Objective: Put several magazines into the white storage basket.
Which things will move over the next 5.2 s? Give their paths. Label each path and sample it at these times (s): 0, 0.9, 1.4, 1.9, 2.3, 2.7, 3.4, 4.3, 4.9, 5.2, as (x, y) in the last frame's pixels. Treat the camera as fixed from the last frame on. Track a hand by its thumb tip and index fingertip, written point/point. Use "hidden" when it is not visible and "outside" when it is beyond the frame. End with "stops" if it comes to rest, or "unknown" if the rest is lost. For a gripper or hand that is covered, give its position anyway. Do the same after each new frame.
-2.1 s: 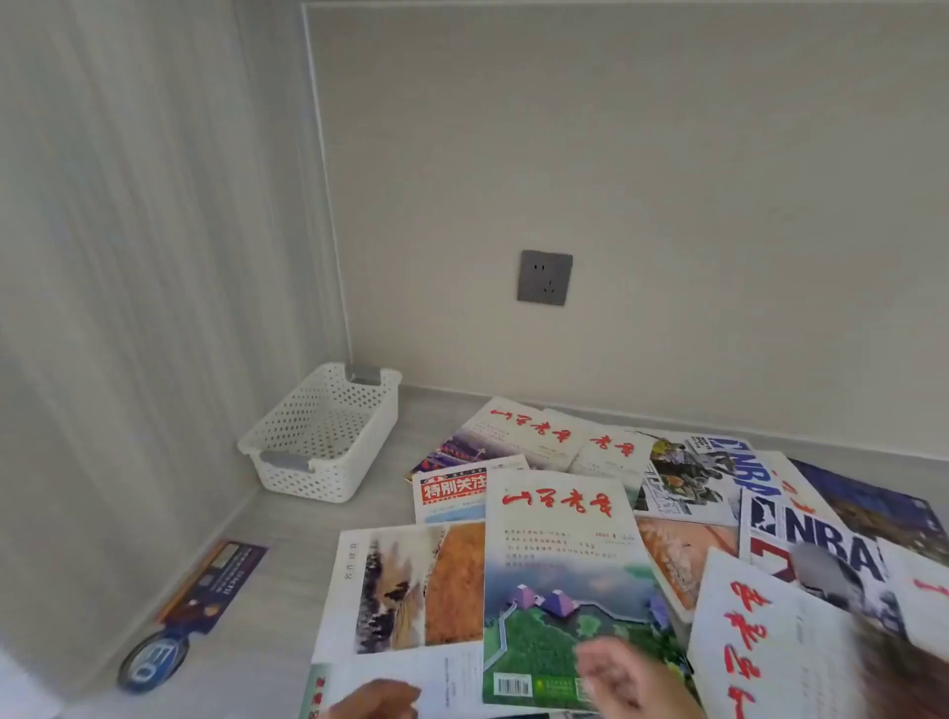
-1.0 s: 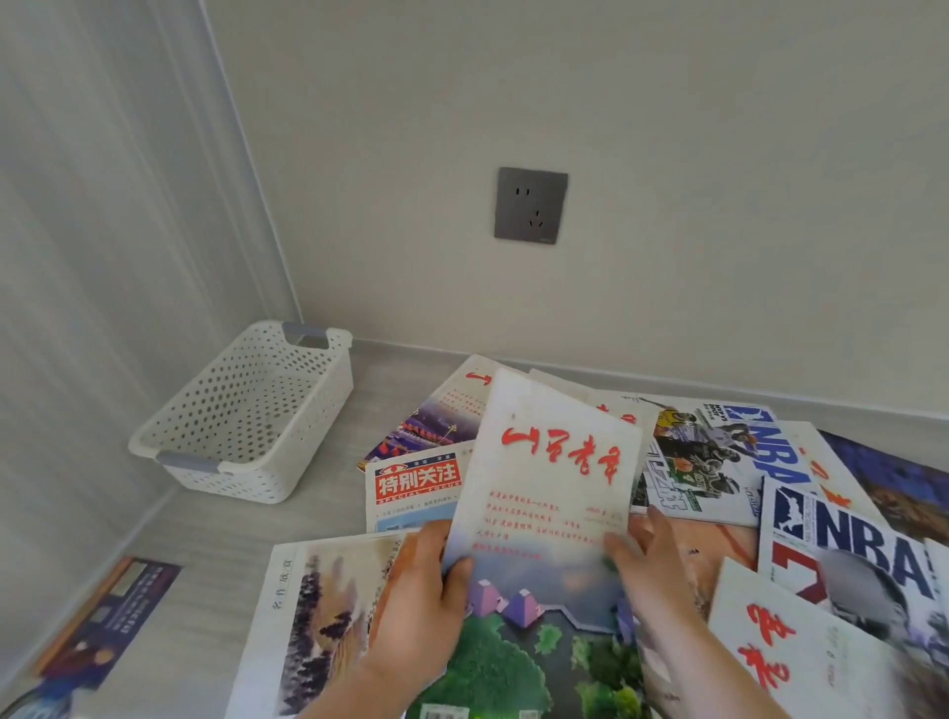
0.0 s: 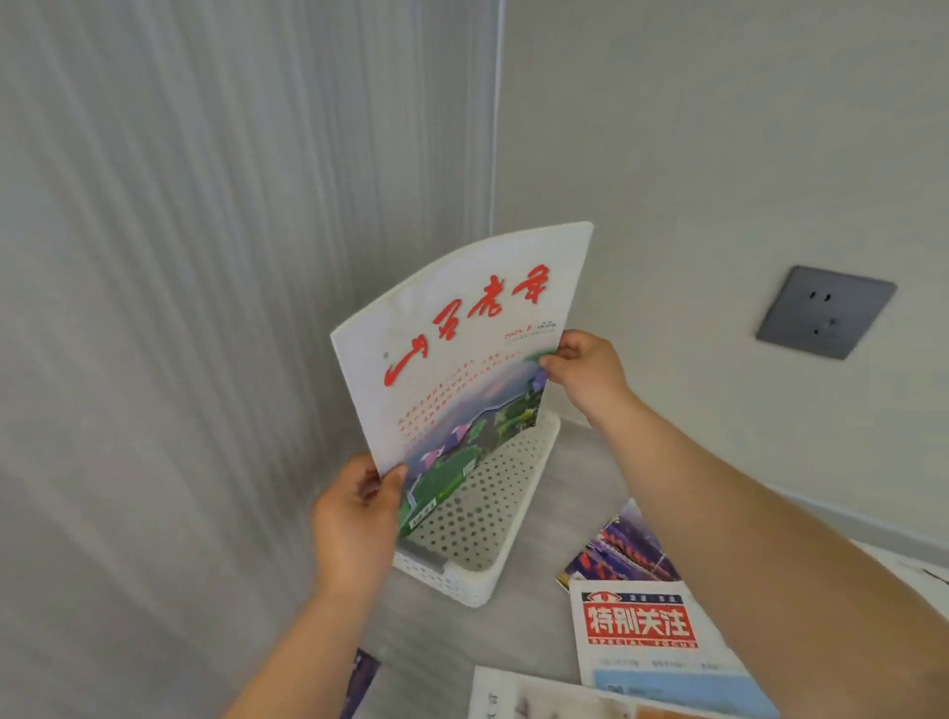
white magazine with green landscape cover: (467, 383) (445, 408) (398, 392) (401, 387) (401, 387) (401, 387) (401, 387) (401, 387) (401, 387) hidden
white magazine with orange painting cover: (571, 700) (571, 700) (571, 700) (571, 700) (571, 700) outside (600, 687) (447, 381) (416, 403) (405, 397)
left hand: (393, 465)/(400, 465) (391, 509)/(358, 468) (386, 499)/(382, 465) (423, 558)/(405, 483) outside/(461, 642) outside outside (384, 437)/(394, 413) (381, 483)/(360, 454) (374, 494)/(369, 474)
right hand: (546, 364)/(535, 351) (441, 383)/(443, 362) (394, 397)/(428, 349) (440, 402)/(460, 356) (592, 629)/(589, 538) outside/(625, 669) (713, 654)/(703, 655) (504, 363)/(491, 344) (444, 405)/(476, 371) (426, 403)/(448, 381)

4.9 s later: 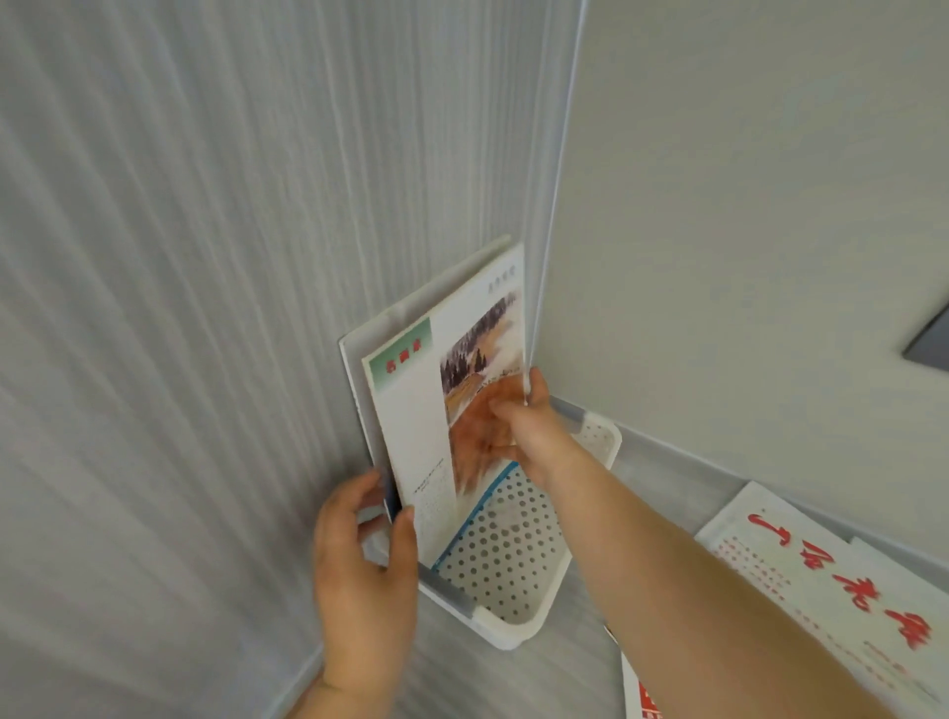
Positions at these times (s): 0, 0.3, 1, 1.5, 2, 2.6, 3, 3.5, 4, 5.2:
white magazine with orange painting cover: (452, 400) (438, 392) (432, 300) stops
Special Focus magazine with red and blue cover: (638, 697) (638, 697) (638, 697) outside outside (711, 545) (475, 425) (455, 430) (442, 415) (424, 414)
left hand: (404, 507)/(380, 471) (396, 514)/(391, 489) (453, 697)/(475, 666) outside outside (561, 606)/(582, 563) (418, 516)/(425, 502) (399, 527)/(401, 521) (419, 558)/(390, 519) outside
right hand: (484, 409)/(525, 368) (464, 405)/(490, 378) (631, 526)/(632, 468) outside outside (806, 472)/(755, 412) (551, 372)/(524, 347) (505, 387)/(505, 359) (431, 416)/(446, 400) outside

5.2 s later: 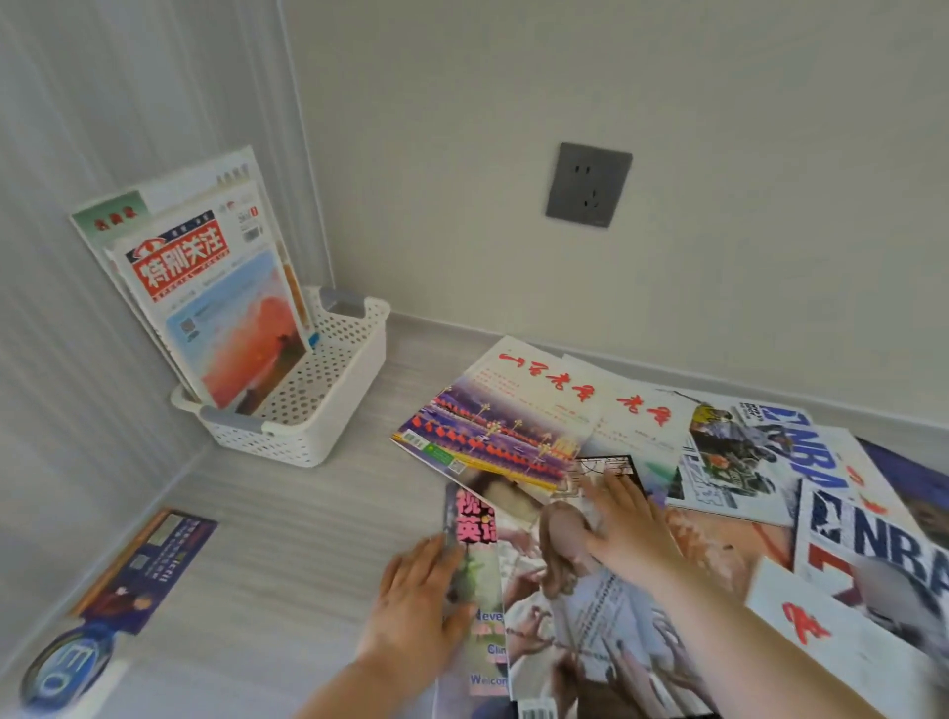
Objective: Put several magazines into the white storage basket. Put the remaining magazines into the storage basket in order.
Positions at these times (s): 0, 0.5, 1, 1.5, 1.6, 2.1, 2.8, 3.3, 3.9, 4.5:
white magazine with purple lantern cover: (504, 420) (516, 422) (532, 408) (467, 307) (427, 282) (252, 244) (237, 288) (213, 199) stops
black-bordered magazine with girl and hands cover: (593, 593) (593, 593) (593, 593) (593, 593) (593, 593) hidden hidden hidden (593, 582) (591, 557)
left hand: (471, 588)/(455, 523) (454, 430)/(421, 414) (444, 415)/(443, 410) (364, 379)/(372, 352) (323, 373)/(327, 342) (207, 371)/(212, 362) (199, 375)/(179, 365) (207, 381)/(204, 374) (516, 576)/(475, 520) (530, 548)/(525, 512)
right hand: (573, 515)/(579, 464) (575, 522)/(587, 471) (592, 476)/(599, 454) (523, 355)/(518, 337) (489, 320)/(481, 300) (318, 239)/(305, 218) (251, 263)/(283, 250) (300, 276)/(315, 259) (564, 513)/(581, 446) (606, 468)/(647, 427)

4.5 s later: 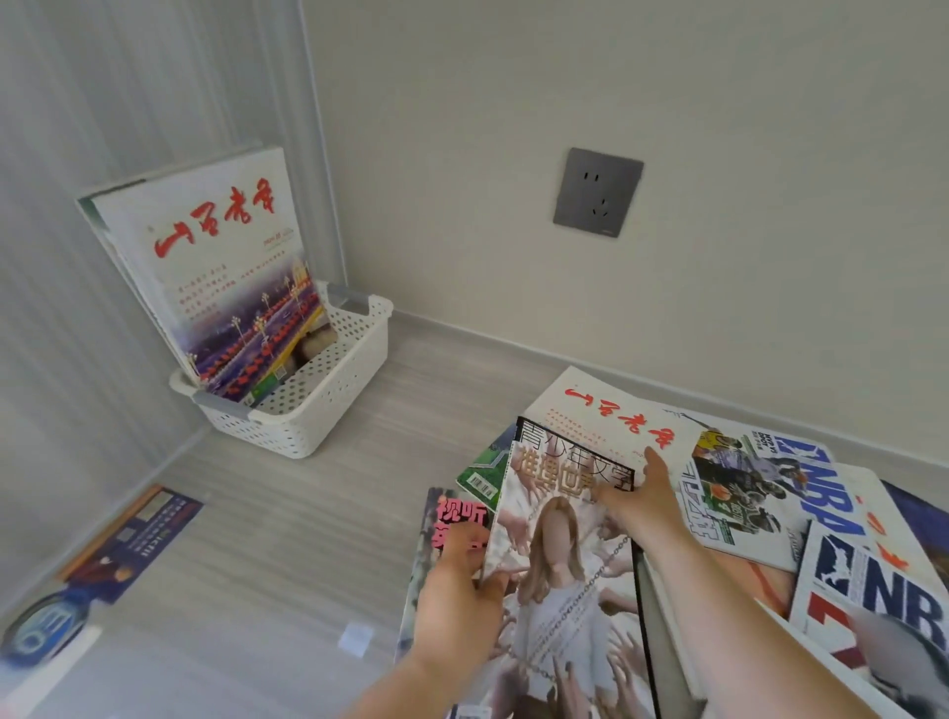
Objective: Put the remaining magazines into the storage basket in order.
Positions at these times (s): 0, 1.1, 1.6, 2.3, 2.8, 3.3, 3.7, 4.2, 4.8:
black-bordered magazine with girl and hands cover: (560, 578) (267, 249) (268, 310) (230, 309) stops
white magazine with green landscape cover: (601, 430) (601, 430) (601, 430) (601, 430) (601, 430) (579, 475) (578, 474) (526, 355) (321, 228)
left hand: (496, 562)/(494, 523) (195, 300)/(173, 291) (196, 348)/(193, 354) (205, 374)/(200, 369) (427, 574)/(428, 531) (502, 477)/(481, 435) (505, 450)/(513, 445) (415, 401)/(426, 380) (225, 341)/(215, 325)
right hand: (590, 486)/(641, 447) (290, 163)/(265, 142) (266, 247)/(280, 226) (287, 285)/(315, 246) (564, 537)/(593, 481) (576, 547)/(603, 493) (629, 514)/(634, 480) (600, 376)/(592, 356) (380, 211)/(378, 191)

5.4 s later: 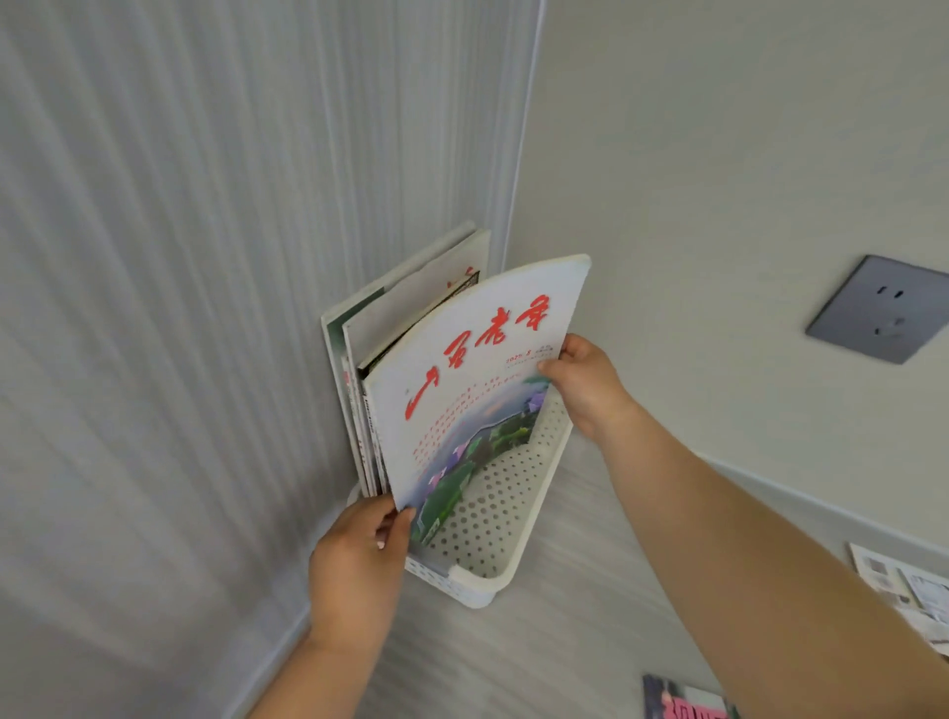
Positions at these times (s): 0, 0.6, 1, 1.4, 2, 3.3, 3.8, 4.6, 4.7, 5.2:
white magazine with green landscape cover: (467, 397) (430, 383) (433, 386) (426, 284) stops
English magazine with woman and pink title: (685, 700) (685, 700) (685, 700) (685, 700) outside (523, 370) (475, 410) (437, 390) (421, 385) (421, 385)
left hand: (403, 511)/(405, 509) (392, 498)/(379, 487) (394, 512)/(386, 506) outside/(578, 713) outside (455, 450)/(474, 462) (406, 498)/(413, 482) (405, 524)/(403, 512) (451, 570)/(459, 555) outside
right hand: (538, 373)/(527, 346) (420, 388)/(450, 358) (435, 405)/(464, 367) (671, 571)/(662, 517) outside (626, 317)/(626, 303) (541, 383)/(523, 367) (476, 437)/(482, 394) (533, 463)/(531, 429) outside

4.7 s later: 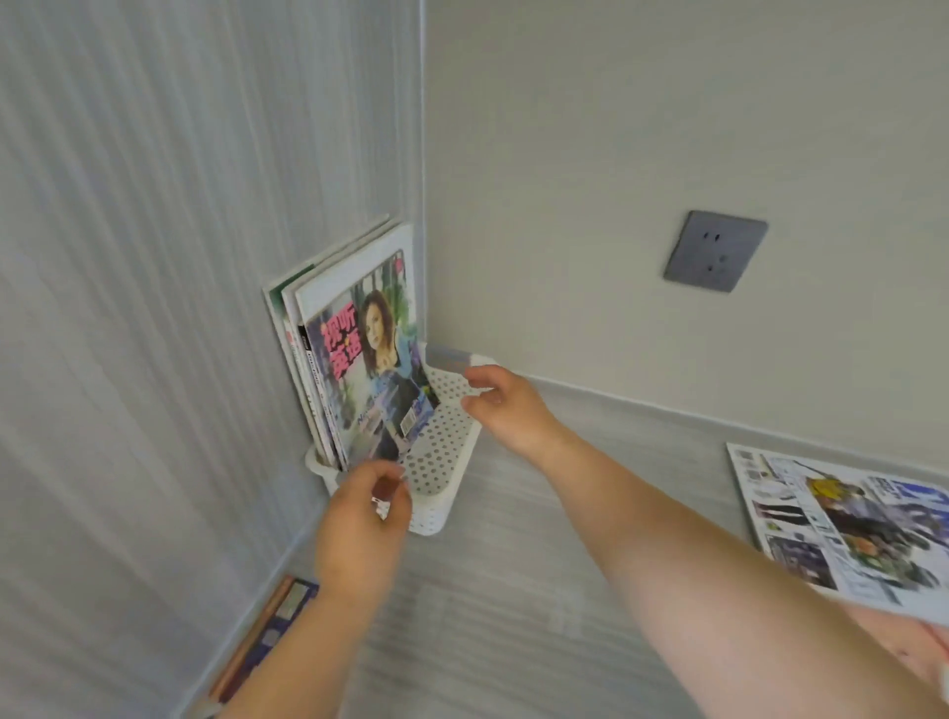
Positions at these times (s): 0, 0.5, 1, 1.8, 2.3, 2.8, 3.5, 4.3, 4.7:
white magazine with brown forest cover: outside outside outside outside (608, 362) (423, 274) (402, 366) (377, 373) (334, 365)
left hand: (401, 487)/(406, 473) outside outside (894, 633)/(930, 642) (523, 395)/(537, 401) (337, 278)/(335, 275) (331, 367)/(331, 360) (353, 445)/(341, 433) (550, 532)/(584, 538)
right hand: (459, 396)/(457, 374) (864, 601)/(838, 570) outside outside (678, 282)/(683, 276) (472, 185)/(469, 176) (419, 295)/(425, 279) (395, 365)/(412, 339) (602, 443)/(591, 425)

